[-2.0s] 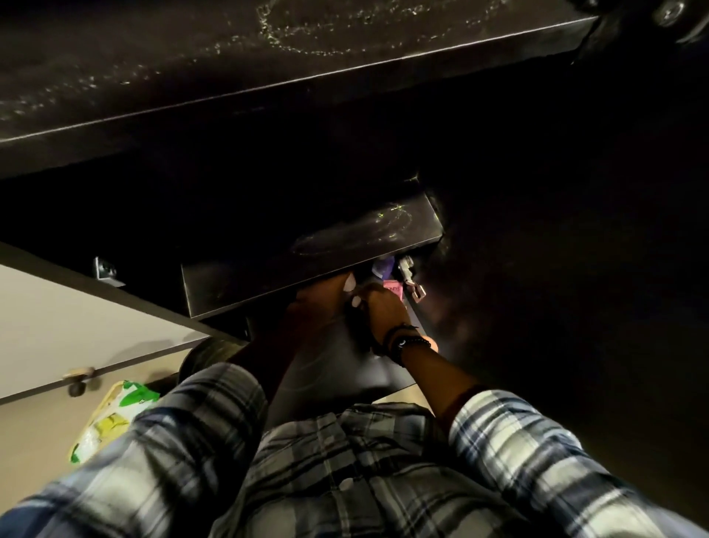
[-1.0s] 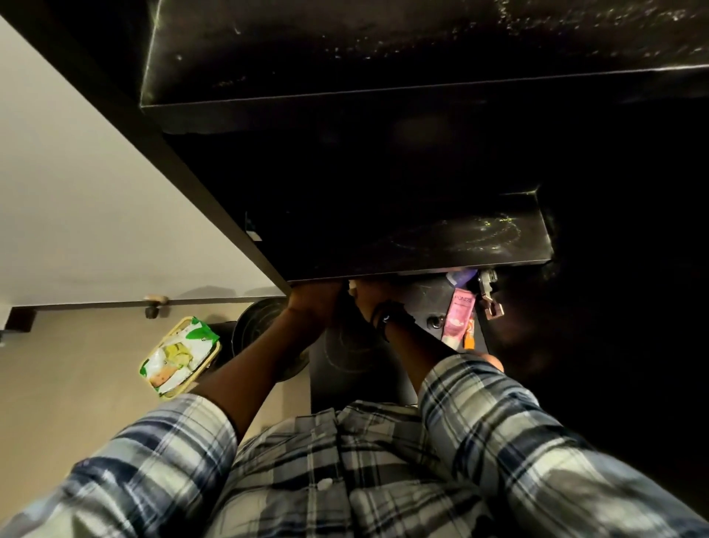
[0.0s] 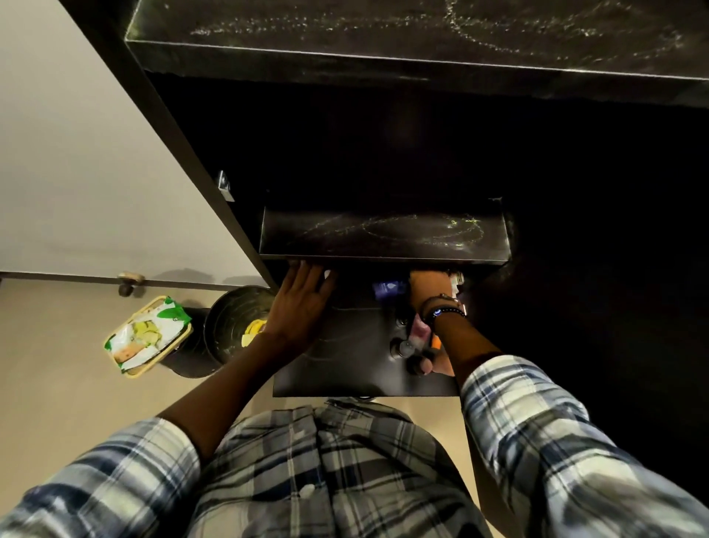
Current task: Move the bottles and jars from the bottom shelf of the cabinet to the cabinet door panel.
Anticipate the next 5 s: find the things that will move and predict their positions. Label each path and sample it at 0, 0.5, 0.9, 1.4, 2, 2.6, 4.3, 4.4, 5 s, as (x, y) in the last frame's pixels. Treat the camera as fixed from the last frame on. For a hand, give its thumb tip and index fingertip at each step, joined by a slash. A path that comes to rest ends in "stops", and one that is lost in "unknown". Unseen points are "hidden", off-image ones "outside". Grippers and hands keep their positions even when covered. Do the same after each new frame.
blue bottle: (390, 289) (379, 287) (335, 298) (299, 286) (299, 283) stops
small bottle with pink cap: (421, 365) (421, 365) hidden hidden hidden hidden (323, 300) stops
tiny dark glass bottle: (401, 325) (401, 325) (401, 325) (401, 325) (401, 325) (401, 325) (401, 325) (401, 325) (385, 320)
left hand: (319, 315)/(336, 268) (304, 347)/(312, 307) (312, 332)/(315, 296) (285, 333)/(283, 295) (282, 339)/(281, 306) (385, 361)/(392, 328) (300, 312)/(304, 309) (300, 312)/(304, 308) (302, 308)/(305, 302)
right hand: (415, 285)/(413, 279) (395, 295)/(394, 273) (336, 308)/(344, 292) (301, 286)/(301, 280) (307, 288)/(312, 263) (431, 364)/(429, 341) (326, 302)/(325, 300) (332, 301)/(339, 291) (391, 325)/(387, 317)

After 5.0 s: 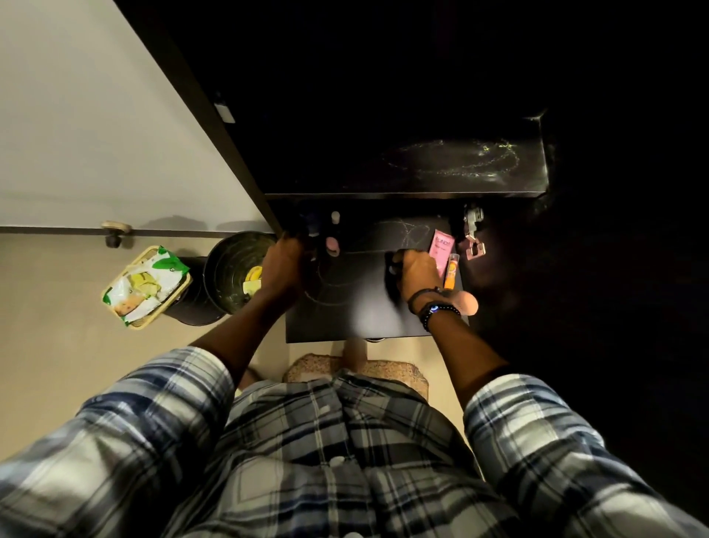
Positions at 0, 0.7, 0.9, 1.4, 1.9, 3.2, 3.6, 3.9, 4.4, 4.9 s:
tiny dark glass bottle: (397, 262) (311, 274) (317, 272) stops
pink tube: (441, 252) (441, 252) (441, 252) (432, 260) (393, 293) (325, 309) (326, 312) (325, 312) (329, 311) (333, 308)
peach makeup sponge: (463, 303) (463, 303) (463, 303) (463, 303) (463, 303) hidden (399, 280) (334, 268) stops
orange lip balm stick: (451, 272) (451, 272) (451, 272) (451, 272) (451, 272) (451, 272) (451, 272) (451, 272) (453, 264) (420, 262)
left hand: (310, 254)/(312, 247) (289, 297)/(276, 257) (303, 295)/(289, 263) (316, 307)/(311, 280) (313, 329)/(307, 302) (339, 325)/(338, 305) (328, 332)/(327, 304) (317, 337)/(312, 307) (321, 333)/(315, 299) (326, 323)/(315, 296)
right hand: (405, 267)/(399, 259) (306, 272)/(312, 258) (376, 264)/(386, 261) (401, 286)/(421, 258) (383, 302)/(382, 286) (445, 315)/(462, 282) (415, 283)/(404, 273) (334, 259)/(332, 264) (413, 262)/(426, 253) (443, 281)/(462, 266)

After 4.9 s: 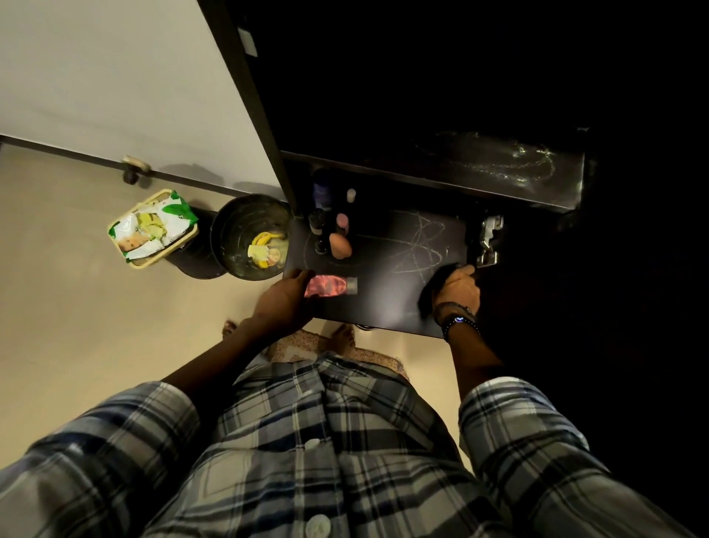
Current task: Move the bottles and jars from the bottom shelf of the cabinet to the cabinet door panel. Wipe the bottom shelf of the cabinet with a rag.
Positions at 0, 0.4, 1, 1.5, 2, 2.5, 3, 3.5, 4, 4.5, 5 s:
orange lip balm stick: (426, 258) (402, 252) (355, 227) hidden hidden hidden (352, 235) stops
yellow rag: (151, 224) (151, 224) (151, 224) (151, 224) (151, 224) (157, 226) (127, 221) (143, 227) (277, 253) (340, 271) (365, 265)
left hand: (319, 300)/(313, 270) (317, 289)/(313, 266) (295, 296)/(290, 274) (240, 291)/(231, 265) (99, 273)/(88, 254) (113, 271)/(102, 260) (100, 267)/(88, 250) (111, 235)/(111, 218) (235, 244)/(237, 249) (323, 278)/(328, 240) (349, 255)/(353, 218)
right hand: (446, 284)/(469, 272) (398, 245)/(403, 255) (361, 225)/(365, 234) (258, 236)/(269, 254) (137, 249)/(140, 232) (148, 249)/(155, 232) (117, 230)/(124, 224) (132, 231)/(127, 218) (278, 249)/(278, 242) (353, 288)/(352, 276) (360, 277)/(367, 249)

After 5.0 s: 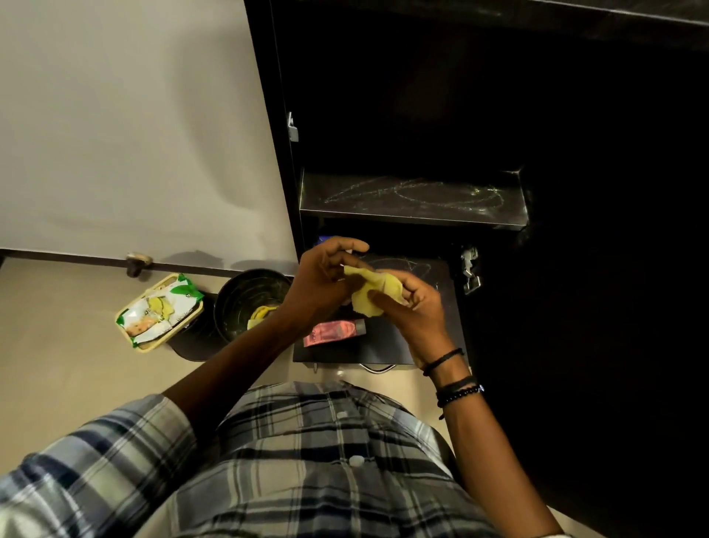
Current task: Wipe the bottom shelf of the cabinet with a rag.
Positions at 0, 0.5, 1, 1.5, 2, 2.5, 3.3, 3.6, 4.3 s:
yellow rag: (376, 291) (429, 302) (399, 318) (401, 265) (432, 252) (440, 273) (435, 297) (414, 348) (442, 287)
left hand: (365, 277)/(364, 249) (387, 261)/(410, 203) (384, 256)/(410, 206) (391, 255)/(412, 206) (383, 254)/(412, 207) (372, 285)/(409, 210) (359, 248)/(342, 207) (344, 256)/(342, 203) (346, 255)/(341, 204)
right hand: (374, 298)/(377, 274) (440, 307)/(439, 295) (391, 336)/(401, 312) (390, 283)/(398, 272) (412, 263)/(425, 253) (423, 286)/(436, 272) (420, 314)/(429, 288) (412, 391)/(404, 352) (429, 306)/(438, 285)

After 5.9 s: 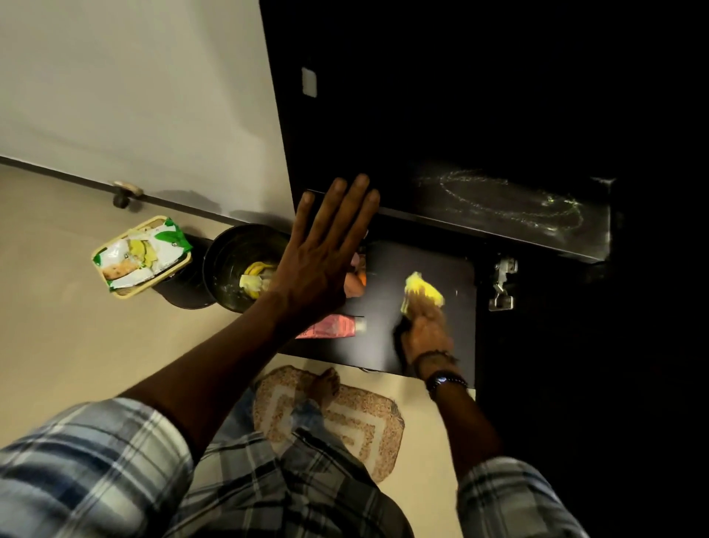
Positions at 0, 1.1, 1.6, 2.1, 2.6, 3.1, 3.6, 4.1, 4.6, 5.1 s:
yellow rag: (421, 292) (398, 271) (400, 246) (434, 333) (437, 366) (401, 360) (456, 267) (465, 249) (467, 269) (413, 320)
left hand: (347, 260)/(368, 192) (354, 266)/(368, 192) (354, 263)/(371, 192) (347, 261)/(371, 194) (353, 256)/(369, 192) (358, 257)/(367, 191) (377, 260)/(367, 191) (369, 254)/(365, 193) (366, 253)/(367, 192) (351, 246)/(370, 190)
right hand: (408, 320)/(417, 289) (391, 303)/(390, 272) (388, 260)/(392, 245) (425, 365)/(424, 328) (428, 399)/(428, 360) (393, 405)/(391, 357) (433, 288)/(454, 261) (448, 264)/(457, 256) (450, 289)/(463, 274) (404, 347)/(405, 313)

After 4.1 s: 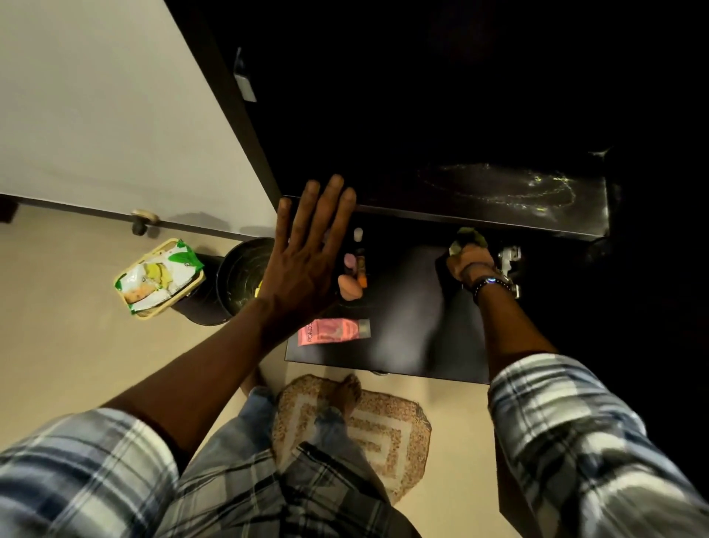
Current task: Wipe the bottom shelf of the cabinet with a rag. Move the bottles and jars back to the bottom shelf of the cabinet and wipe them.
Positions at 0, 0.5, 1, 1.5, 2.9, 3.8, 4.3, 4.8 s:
tiny dark glass bottle: hidden hidden hidden hidden (323, 296) (323, 296) (332, 289) (394, 302)
peach makeup sponge: (350, 287) (350, 287) (350, 287) (350, 287) (350, 287) (350, 287) (349, 288) (476, 300)
yellow rag: (468, 241) (471, 261) (419, 317) (429, 300) (411, 296) (415, 168) stops
left hand: (346, 251)/(341, 192) (344, 252)/(342, 191) (331, 246)/(343, 188) (334, 258)/(339, 192) (298, 376)/(306, 320) (313, 325)/(304, 280) (329, 296)/(334, 287) (387, 304)/(392, 301)
right hand: (450, 257)/(460, 248) (454, 282)/(466, 266) (411, 346)/(408, 310) (420, 324)/(424, 304) (415, 328)/(405, 310) (358, 298)/(367, 276) (352, 289)/(352, 295) (486, 297)/(487, 298)

